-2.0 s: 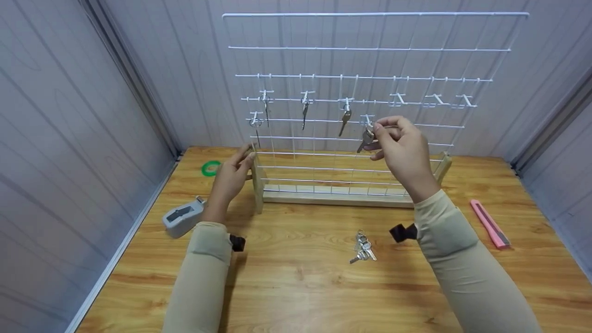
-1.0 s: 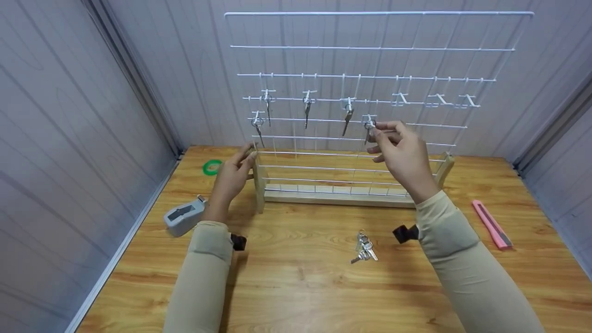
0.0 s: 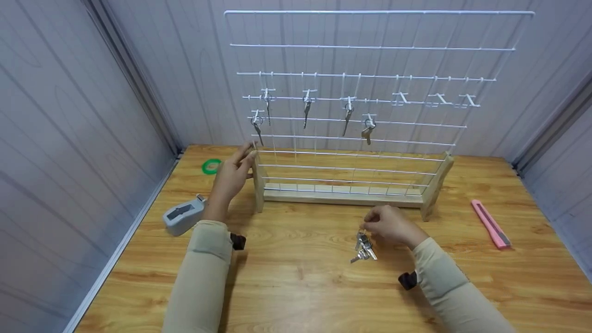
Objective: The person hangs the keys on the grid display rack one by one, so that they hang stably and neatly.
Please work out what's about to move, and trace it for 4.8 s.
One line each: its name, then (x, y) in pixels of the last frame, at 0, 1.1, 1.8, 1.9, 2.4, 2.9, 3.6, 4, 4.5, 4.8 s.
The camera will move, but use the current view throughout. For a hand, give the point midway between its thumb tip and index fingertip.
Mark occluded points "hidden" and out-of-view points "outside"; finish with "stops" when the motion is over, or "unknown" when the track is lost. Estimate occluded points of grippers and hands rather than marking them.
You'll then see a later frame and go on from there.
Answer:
silver key on ring: (363, 241) (362, 241) (351, 235) (350, 232) (350, 214) (367, 194) (390, 151) (401, 130) (400, 116) (398, 112)
right hand: (359, 224) (359, 234) (352, 226) (350, 223) (352, 207) (368, 181) (392, 136) (405, 113) (405, 99) (402, 101)

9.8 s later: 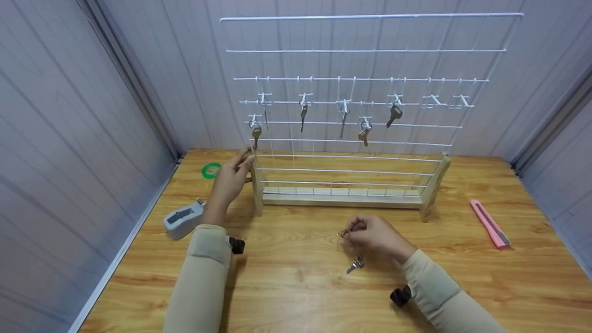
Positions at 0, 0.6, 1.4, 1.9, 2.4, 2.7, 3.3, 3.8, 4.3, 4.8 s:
silver key on ring: (349, 233) (368, 209) (437, 137) (443, 121) (436, 118) (431, 118) stops
right hand: (343, 233) (359, 200) (431, 123) (438, 106) (430, 110) (420, 124) (378, 181) (358, 248) (354, 259) (353, 265)

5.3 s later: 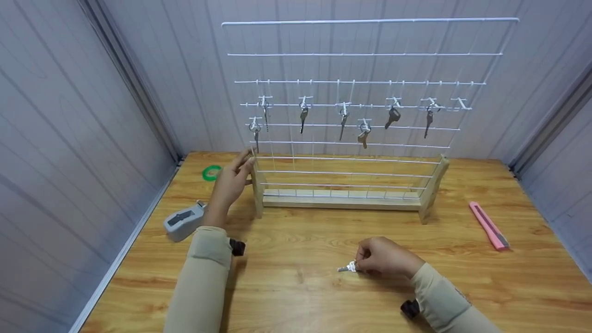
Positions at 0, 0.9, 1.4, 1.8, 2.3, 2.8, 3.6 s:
silver key on ring: (351, 267) (346, 261) (361, 224) (393, 193) (431, 155) (459, 125) (451, 117)
right hand: (355, 265) (348, 253) (359, 219) (395, 183) (435, 142) (468, 112) (458, 111)

